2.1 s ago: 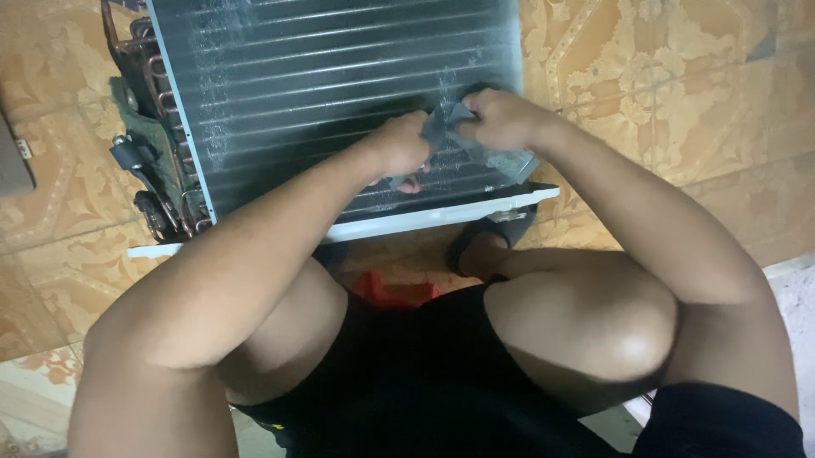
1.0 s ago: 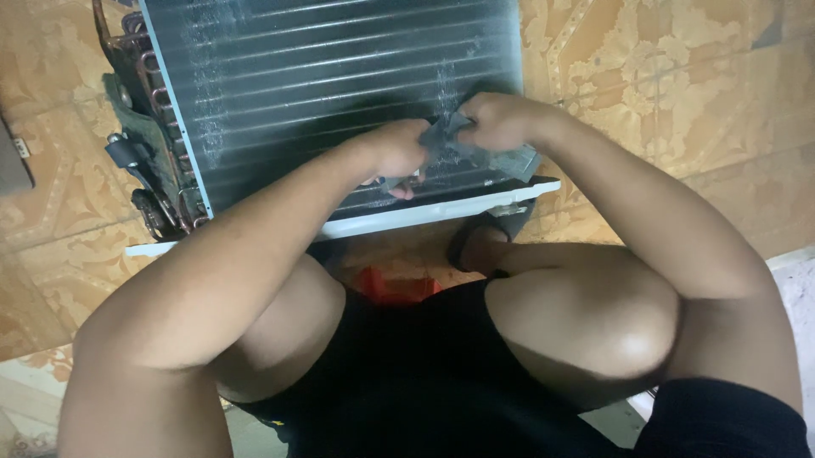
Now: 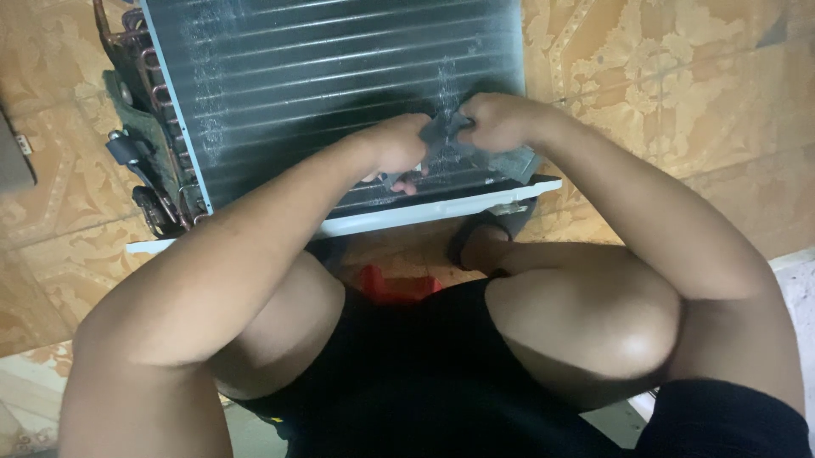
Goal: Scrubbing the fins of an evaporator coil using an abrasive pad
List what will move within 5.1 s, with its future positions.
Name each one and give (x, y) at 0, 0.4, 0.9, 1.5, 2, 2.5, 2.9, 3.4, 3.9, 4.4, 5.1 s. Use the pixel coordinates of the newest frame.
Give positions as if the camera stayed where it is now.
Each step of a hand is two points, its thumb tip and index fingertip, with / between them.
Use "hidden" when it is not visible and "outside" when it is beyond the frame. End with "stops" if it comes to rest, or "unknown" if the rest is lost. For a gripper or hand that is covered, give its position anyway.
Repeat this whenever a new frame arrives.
gray rectangular abrasive pad: (494, 153) (493, 154) (491, 153) (491, 154) (490, 152) (492, 153) (491, 159) (501, 132) (496, 140) stops
dark gray abrasive pad: (428, 140) (430, 143) (431, 142) (439, 144) (435, 143) (431, 142) (432, 144) (422, 116) (428, 132) stops
left hand: (421, 151)/(431, 137) (427, 149)/(437, 141) (428, 152)/(432, 135) (430, 157)/(430, 135) (427, 160)/(427, 128) (429, 148)/(436, 133) (429, 153)/(440, 134) (421, 122)/(436, 96) (423, 141)/(438, 133) stops
right hand: (459, 138)/(469, 127) (455, 138)/(462, 120) (458, 138)/(463, 122) (455, 137)/(460, 114) (454, 136)/(458, 117) (456, 137)/(461, 114) (456, 142)/(461, 132) (477, 109)/(478, 109) (471, 119)/(473, 121) (471, 127)/(473, 127) (469, 128)/(474, 128)

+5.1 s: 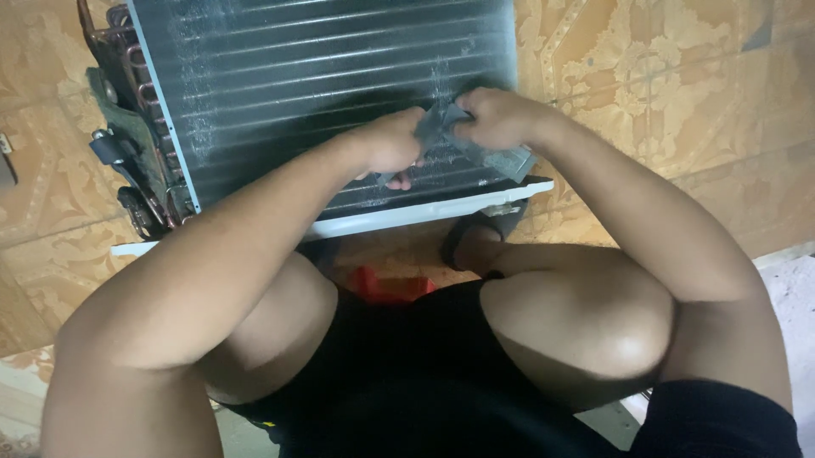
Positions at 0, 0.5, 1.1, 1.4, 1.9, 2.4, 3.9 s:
left hand: (418, 141)/(431, 135) (425, 140)/(435, 143) (421, 142)/(434, 154) (434, 142)/(435, 125) (426, 141)/(441, 122) (422, 145)/(433, 148) (420, 153)/(428, 143)
right hand: (464, 133)/(469, 133) (463, 133)/(468, 134) (459, 131)/(468, 138) (458, 127)/(468, 132) (463, 131)/(470, 131) (467, 136)/(470, 137) (457, 136)/(465, 117)

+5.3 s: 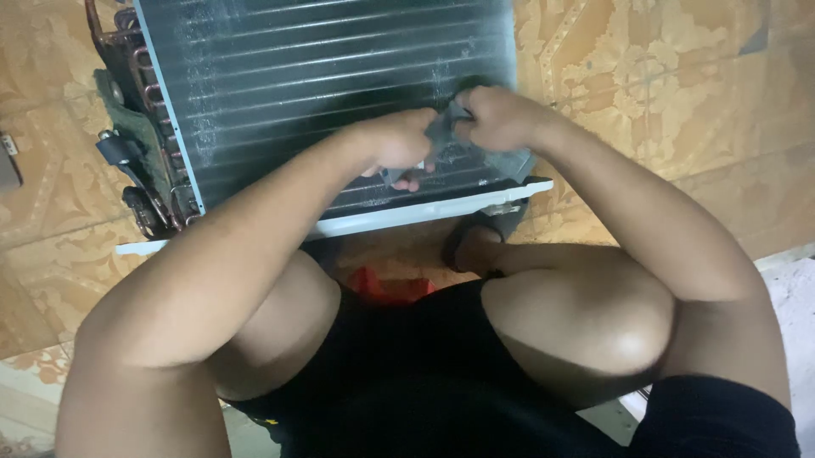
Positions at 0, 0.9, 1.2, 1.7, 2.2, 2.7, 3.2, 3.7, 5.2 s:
gray rectangular abrasive pad: (492, 151) (492, 154) (497, 155) (500, 156) (502, 164) (498, 164) (495, 164) (494, 166) (476, 153)
dark gray abrasive pad: (432, 137) (425, 140) (425, 141) (433, 151) (436, 158) (433, 157) (435, 159) (437, 157) (377, 156)
left hand: (418, 151)/(443, 141) (416, 151)/(426, 132) (423, 151)/(430, 138) (429, 165)/(440, 149) (427, 173)/(437, 158) (431, 171)/(436, 148) (431, 173)/(439, 161) (432, 169)/(440, 160) (375, 165)/(390, 144)
right hand: (465, 131)/(474, 131) (455, 134)/(465, 121) (455, 139)/(466, 120) (460, 140)/(468, 141) (457, 157)/(472, 145) (465, 148)/(476, 146) (466, 147)/(476, 147) (462, 154)/(471, 150) (436, 148)/(450, 139)

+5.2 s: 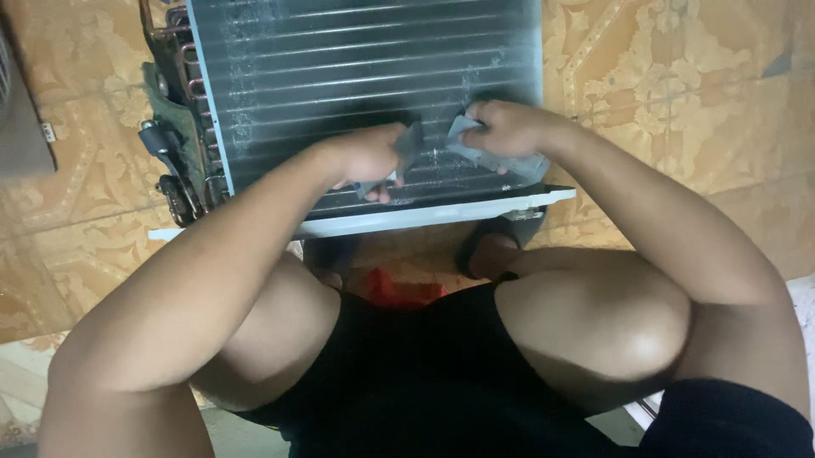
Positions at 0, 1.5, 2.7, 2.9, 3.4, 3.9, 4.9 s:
gray rectangular abrasive pad: (495, 155) (479, 174) (486, 159) stops
dark gray abrasive pad: (400, 155) (420, 155) (423, 141) (423, 140) (424, 142) (424, 139) (422, 132)
left hand: (397, 163)/(411, 145) (418, 167)/(426, 157) (418, 152)/(418, 131) (417, 153)/(419, 136) (416, 156)/(416, 133) (416, 149)/(416, 133) (416, 142)/(423, 136)
right hand: (458, 149)/(470, 143) (442, 155)/(455, 161) (455, 134)/(465, 144) (455, 133)/(457, 141) (452, 139)/(463, 147) (451, 134)/(462, 144) (448, 128)/(452, 134)

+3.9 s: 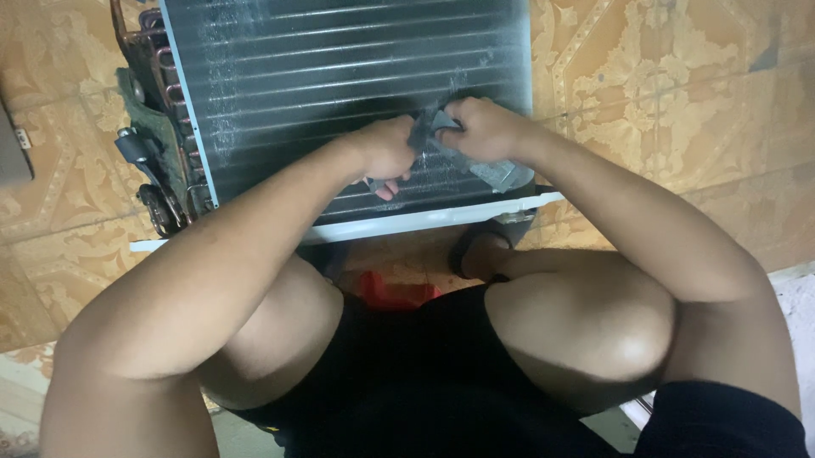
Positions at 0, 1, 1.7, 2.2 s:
left hand: (407, 151)/(407, 134) (406, 144)/(415, 137) (409, 143)/(413, 136) (409, 140)/(415, 119)
right hand: (443, 134)/(454, 144) (440, 127)/(444, 133) (438, 131)/(445, 139) (445, 115)/(445, 118)

